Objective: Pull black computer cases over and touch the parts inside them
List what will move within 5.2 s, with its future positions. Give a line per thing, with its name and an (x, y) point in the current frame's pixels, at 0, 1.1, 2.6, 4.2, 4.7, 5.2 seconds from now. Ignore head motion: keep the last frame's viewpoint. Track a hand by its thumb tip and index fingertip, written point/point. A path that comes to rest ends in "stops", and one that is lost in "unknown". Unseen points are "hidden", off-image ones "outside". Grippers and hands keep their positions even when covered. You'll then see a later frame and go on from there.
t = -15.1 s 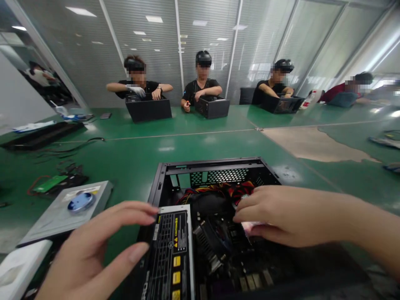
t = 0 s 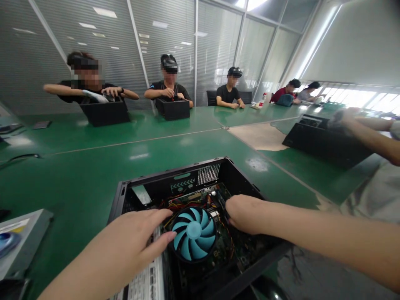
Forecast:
black computer case with silver drive bays: (326, 141) (326, 141) (326, 141) hidden (203, 135) (193, 144)
black computer case with blue fan: (197, 233) (195, 237) (154, 188) (90, 116) stops
left hand: (173, 236)/(175, 218) (172, 244)/(170, 220) (169, 235)/(178, 225) (151, 205)/(144, 193) (150, 205)/(145, 193) (146, 205)/(144, 196)

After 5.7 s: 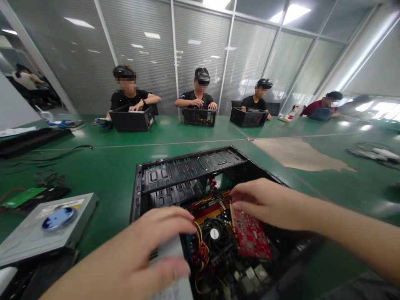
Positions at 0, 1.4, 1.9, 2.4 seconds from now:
black computer case with silver drive bays: (216, 225) (208, 234) (206, 232) (208, 227)
right hand: (233, 206)/(233, 205) (254, 221)/(248, 221) (255, 224)/(249, 225) (259, 281)/(246, 246)

